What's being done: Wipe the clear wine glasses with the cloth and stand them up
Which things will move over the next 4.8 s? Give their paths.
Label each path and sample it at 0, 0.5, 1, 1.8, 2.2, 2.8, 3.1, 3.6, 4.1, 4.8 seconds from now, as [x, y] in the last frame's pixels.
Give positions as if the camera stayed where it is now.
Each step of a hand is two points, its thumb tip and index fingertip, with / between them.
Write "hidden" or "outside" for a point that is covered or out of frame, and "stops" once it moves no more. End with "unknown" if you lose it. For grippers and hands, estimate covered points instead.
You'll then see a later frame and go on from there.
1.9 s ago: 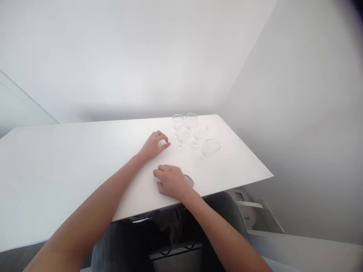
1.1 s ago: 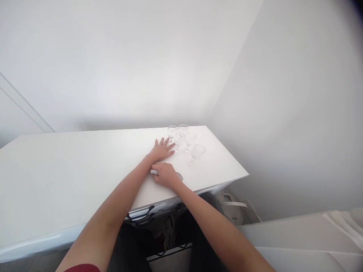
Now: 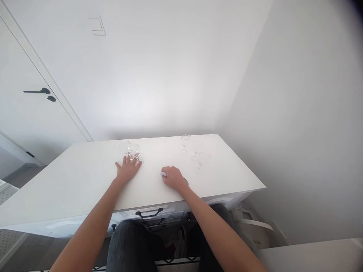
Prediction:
light grey cloth: [173, 178] [171, 180] [170, 178] [166, 250] [163, 259] [176, 265] stops
clear wine glass: [202, 160] [202, 160] [202, 160] [202, 160] [204, 159] [188, 162] [163, 170] [131, 173] [133, 171] [132, 170]
clear wine glass: [197, 150] [197, 150] [197, 150] [197, 150] [197, 148] [181, 152] [153, 161] [116, 170] [115, 169] [112, 165]
clear wine glass: [185, 143] [185, 143] [185, 143] [185, 143] [189, 142] [175, 148] [142, 159] [96, 176] [97, 173] [96, 168]
clear wine glass: [125, 150] [114, 150] [118, 151] stops
clear wine glass: [134, 153] [125, 151] [128, 153] stops
left hand: [139, 162]/[136, 159] [133, 159]/[124, 159] [134, 174]/[122, 168] [198, 172]/[194, 158] [200, 170]/[199, 162] [184, 172]/[183, 169] [162, 181]/[160, 177] [132, 181]/[129, 176] [133, 180]/[128, 177] [132, 176]/[124, 172]
right hand: [166, 177]/[167, 178] [164, 178]/[164, 179] [164, 178]/[163, 179] [171, 256]/[168, 257] [169, 265]/[164, 266] [171, 265]/[167, 267] [171, 267]/[168, 265] [172, 268]/[169, 268] unknown

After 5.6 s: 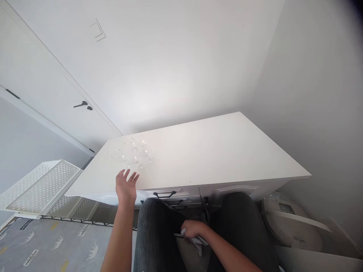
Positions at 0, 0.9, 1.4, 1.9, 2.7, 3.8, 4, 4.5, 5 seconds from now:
light grey cloth: [196, 241] [194, 241] [187, 233] [181, 218] [197, 126] [202, 130] [215, 125] [195, 134] [196, 134]
clear wine glass: [144, 159] [153, 158] [191, 133] [192, 133] [188, 131] [187, 131] [185, 130] [187, 132] [190, 132]
left hand: [125, 172]/[126, 170] [145, 158]/[151, 150] [188, 127]/[194, 127] [188, 128]/[193, 127] [189, 129]/[188, 125] [183, 126]/[187, 124] [186, 127]/[186, 124] [192, 130]/[190, 125] [194, 131]/[192, 127]
right hand: [189, 243]/[186, 240] [183, 236]/[185, 237] [180, 219]/[177, 223] [174, 217]/[172, 223] [200, 125]/[200, 122] [204, 125]/[206, 125] [214, 123]/[215, 124] [199, 133]/[203, 134] [197, 137]/[195, 124]

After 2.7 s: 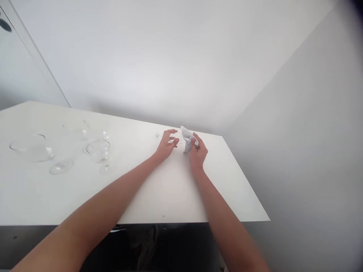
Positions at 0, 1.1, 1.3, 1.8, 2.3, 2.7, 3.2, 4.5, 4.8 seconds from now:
light grey cloth: [188, 139] [190, 145] [206, 145] [183, 148] [184, 148] [186, 146] [187, 146] [197, 144] [198, 144]
clear wine glass: [173, 139] [173, 139] [171, 137] [172, 140] [176, 142] [177, 142] [178, 144] [188, 145] [188, 144]
left hand: [179, 138]/[177, 133] [175, 134]/[178, 132] [177, 135]/[176, 131] [182, 142]/[180, 134] [185, 145]/[183, 137] [183, 145]/[182, 136] [183, 145]/[182, 140] [183, 149]/[182, 142] [182, 146]/[180, 153]
right hand: [194, 140]/[192, 135] [196, 141]/[196, 141] [206, 143]/[205, 143] [187, 147]/[192, 151] [185, 153]/[186, 136] [188, 154]/[190, 134] [189, 156]/[186, 139] [196, 141]/[201, 138] [206, 139]/[204, 137]

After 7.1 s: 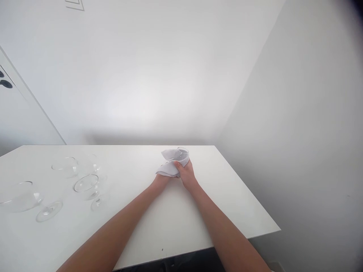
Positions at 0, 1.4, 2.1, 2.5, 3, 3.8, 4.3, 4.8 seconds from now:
light grey cloth: [172, 162] [190, 160] [180, 163] [188, 166] [187, 165] [186, 166] [189, 165] [172, 174]
clear wine glass: [179, 158] [164, 155] [164, 158] [173, 161] [171, 158] [172, 159] [174, 161] [169, 158]
left hand: [178, 169]/[177, 167] [162, 154]/[161, 147] [168, 161]/[162, 151] [175, 168]/[175, 157] [169, 163]/[171, 154] [173, 167]/[173, 155] [171, 165]/[172, 149] [173, 160]/[168, 147]
right hand: [174, 161]/[176, 156] [196, 153]/[192, 154] [185, 155]/[180, 156] [190, 155]/[187, 161] [186, 156]/[185, 161] [186, 155]/[184, 162] [186, 156]/[185, 159] [172, 177]/[163, 173]

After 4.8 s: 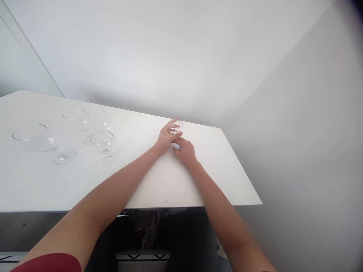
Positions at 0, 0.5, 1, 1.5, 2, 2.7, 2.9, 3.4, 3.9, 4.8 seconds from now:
light grey cloth: [176, 146] [181, 144] [189, 143] [119, 153] [180, 130] [172, 139] [176, 136] [167, 134] [169, 128] [163, 131]
clear wine glass: [177, 130] [185, 128] [192, 130] stops
clear wine glass: [103, 144] [103, 144] [103, 144] [103, 143] [177, 111] [163, 125] [160, 124] stops
left hand: [182, 132]/[178, 119] [182, 132]/[180, 124] [180, 129]/[181, 132] [164, 122]/[161, 133] [153, 119]/[165, 124] [159, 116]/[167, 119] [151, 116]/[160, 119] [142, 116]/[150, 122] [145, 115]/[152, 121] [157, 116]/[160, 122]
right hand: [176, 149]/[168, 143] [182, 146]/[178, 143] [190, 145]/[188, 148] [110, 153]/[102, 141] [180, 119]/[180, 126] [168, 127]/[167, 131] [176, 123]/[174, 126] [169, 131]/[165, 128] [174, 125]/[174, 121] [163, 137]/[164, 119]

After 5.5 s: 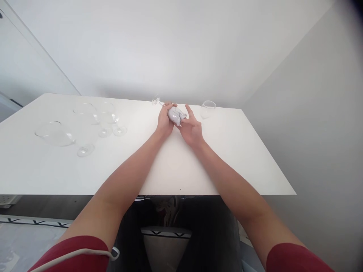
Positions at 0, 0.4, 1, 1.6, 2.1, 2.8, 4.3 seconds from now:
light grey cloth: [176, 116] [179, 114] [185, 111] [187, 111] [200, 110] [200, 103] [181, 119]
clear wine glass: [170, 110] [174, 110] [178, 107] [179, 107] [187, 112] [188, 112] [181, 96]
left hand: [172, 102]/[172, 107] [174, 104]/[174, 110] [181, 106]/[181, 106] [181, 105]/[179, 101] [170, 100]/[181, 109] [183, 110]/[183, 118] [176, 105]/[178, 110]
right hand: [182, 120]/[185, 104] [174, 122]/[180, 100] [182, 113]/[188, 101] [184, 113]/[190, 102] [202, 112]/[200, 107] [208, 112]/[199, 106] [182, 114]/[186, 112]

